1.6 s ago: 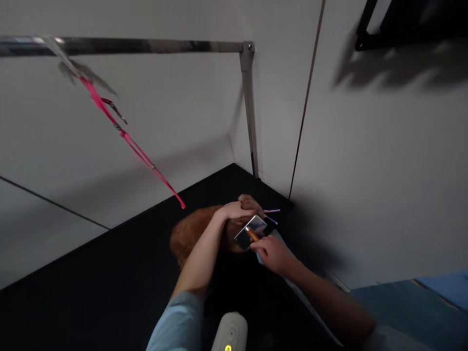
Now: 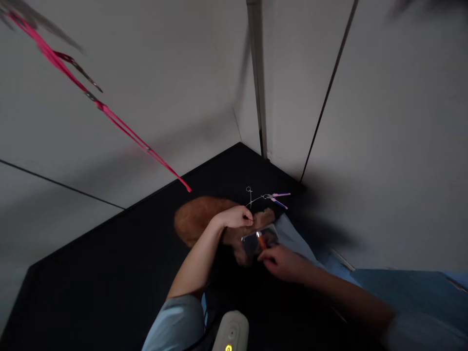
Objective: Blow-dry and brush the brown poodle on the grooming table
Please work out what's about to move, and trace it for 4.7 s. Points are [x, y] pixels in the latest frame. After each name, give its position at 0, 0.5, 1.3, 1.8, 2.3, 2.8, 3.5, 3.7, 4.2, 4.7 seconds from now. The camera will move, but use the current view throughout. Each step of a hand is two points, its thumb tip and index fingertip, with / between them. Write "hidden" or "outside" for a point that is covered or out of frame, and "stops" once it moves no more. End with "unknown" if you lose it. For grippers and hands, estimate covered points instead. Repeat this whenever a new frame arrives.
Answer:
slicker brush with orange handle: [261, 242] [248, 271] [258, 236] [227, 272] [206, 287] [212, 254] [211, 272] [211, 281] [215, 302] [216, 250]
brown poodle: [216, 223] [208, 231] [216, 232] [211, 235] [207, 239] [196, 238] [199, 243] [200, 243] stops
left hand: [251, 225]/[250, 228] [233, 258]/[238, 249] [243, 267]/[244, 260] unknown
right hand: [266, 264]/[255, 265] [267, 282]/[256, 293] [267, 245]/[264, 240] [234, 256]/[237, 255] [215, 270]/[219, 270] [220, 253]/[224, 253] [220, 258]/[224, 258] [220, 259]/[224, 259] [221, 275]/[226, 272] [215, 256]/[220, 251]

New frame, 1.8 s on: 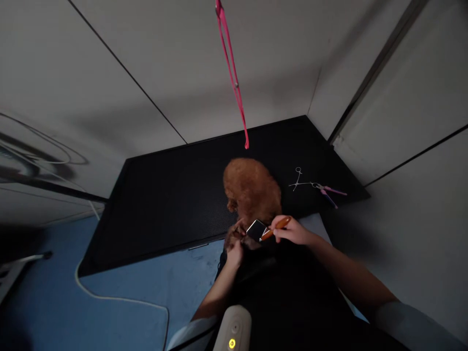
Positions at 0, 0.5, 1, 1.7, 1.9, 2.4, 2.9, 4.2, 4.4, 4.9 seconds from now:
slicker brush with orange handle: [264, 233] [244, 235] [257, 212] [248, 225] [246, 232] [246, 250] [259, 209] [246, 222] [247, 233] [278, 222]
right hand: [275, 224]/[276, 224] [257, 227]/[258, 228] [266, 215]/[267, 216] [261, 218]/[262, 220] [260, 219]/[261, 220] [258, 233]/[260, 232] [258, 214]/[262, 213] [256, 218]/[257, 217] [261, 217]/[263, 216] [282, 208]/[284, 206]

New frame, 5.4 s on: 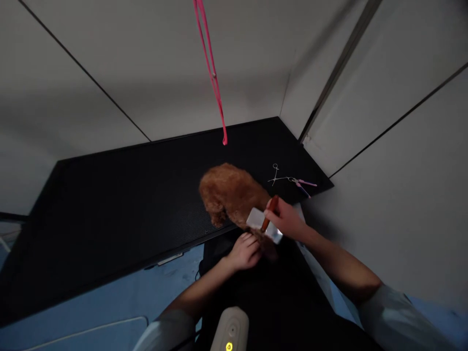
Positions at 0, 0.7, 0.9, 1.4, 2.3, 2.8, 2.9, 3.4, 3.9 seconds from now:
slicker brush with orange handle: [265, 223] [296, 225] [293, 229] [311, 209] [306, 221] [281, 228] [277, 227] [283, 233] [286, 222]
brown poodle: [235, 197] [240, 194] [243, 193] [248, 191] [245, 193] [248, 197] [247, 195] [247, 196] hidden
left hand: [257, 251]/[258, 251] [276, 229]/[289, 222] [289, 214]/[286, 214] [293, 201]/[275, 203] [295, 193]/[281, 197] [294, 191]/[280, 196] [295, 192]/[278, 197] [290, 197]/[276, 202] unknown
right hand: [269, 205]/[271, 203] [307, 227]/[305, 225] [304, 228]/[304, 226] [306, 217]/[305, 215] [310, 228]/[311, 231] [276, 240]/[269, 239] [277, 241]/[269, 239] [279, 246]/[270, 244] [280, 246]/[271, 242]

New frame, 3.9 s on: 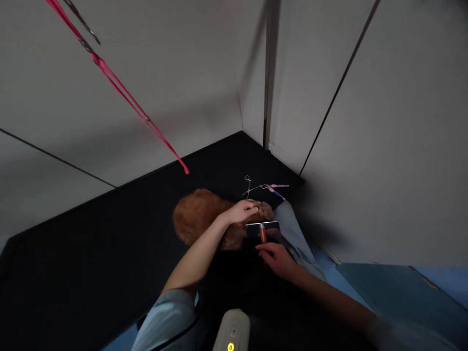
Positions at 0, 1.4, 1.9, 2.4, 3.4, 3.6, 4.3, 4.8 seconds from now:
slicker brush with orange handle: [263, 234] [276, 224] [274, 220] [203, 218] [177, 188] [170, 171] [203, 189] [161, 185]
brown poodle: hidden [216, 223] [199, 218] [160, 242] [141, 223] [138, 221] [148, 212] [139, 224]
right hand: [261, 262]/[253, 259] [280, 233]/[275, 235] [273, 233]/[269, 231] [211, 237]/[203, 242] [153, 219]/[156, 217] [155, 195]/[158, 201] [199, 207]/[198, 202] [179, 190]/[178, 189]

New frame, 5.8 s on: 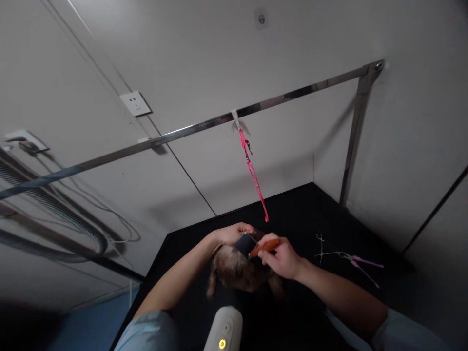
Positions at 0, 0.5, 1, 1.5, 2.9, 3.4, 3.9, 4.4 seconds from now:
slicker brush with orange handle: [253, 248] [239, 252] [232, 234] [231, 252] [250, 245] [250, 276] [244, 275] [246, 286]
brown poodle: [242, 268] [241, 268] [238, 265] [240, 266] hidden [244, 251] [242, 255] [227, 261]
left hand: [253, 243]/[251, 241] [239, 234]/[235, 235] [231, 231]/[227, 234] [229, 228]/[226, 230] unknown
right hand: [265, 247]/[264, 244] [247, 248]/[247, 244] [238, 234]/[235, 229] [238, 248]/[236, 246] [245, 276]/[238, 275] [248, 290]/[242, 292] [249, 304]/[241, 307] [256, 309]/[248, 318]

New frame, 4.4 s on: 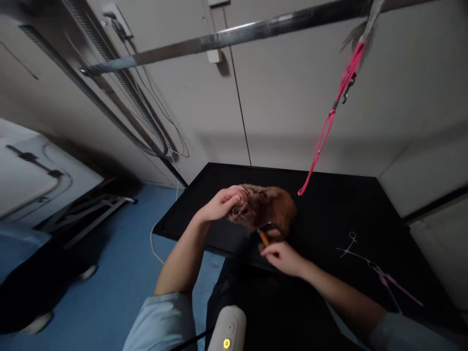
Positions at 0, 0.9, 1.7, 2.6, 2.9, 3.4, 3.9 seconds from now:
slicker brush with orange handle: [265, 235] [267, 238] [272, 231] [273, 258] [280, 253] [285, 229] [274, 223]
brown poodle: [265, 210] [260, 202] [259, 198] [261, 198] [264, 200] [263, 200] [257, 199]
left hand: [246, 201]/[244, 209] [227, 198]/[230, 199] [258, 209]/[269, 213] [274, 210]/[277, 216] [283, 216]/[283, 217] [264, 229]/[257, 237] [240, 234]/[245, 235]
right hand: [268, 256]/[259, 257] [269, 248]/[265, 248] [275, 249]/[273, 250] [275, 280]/[271, 283] [279, 279]/[275, 281] [288, 239]/[280, 239] [267, 244]/[262, 242]

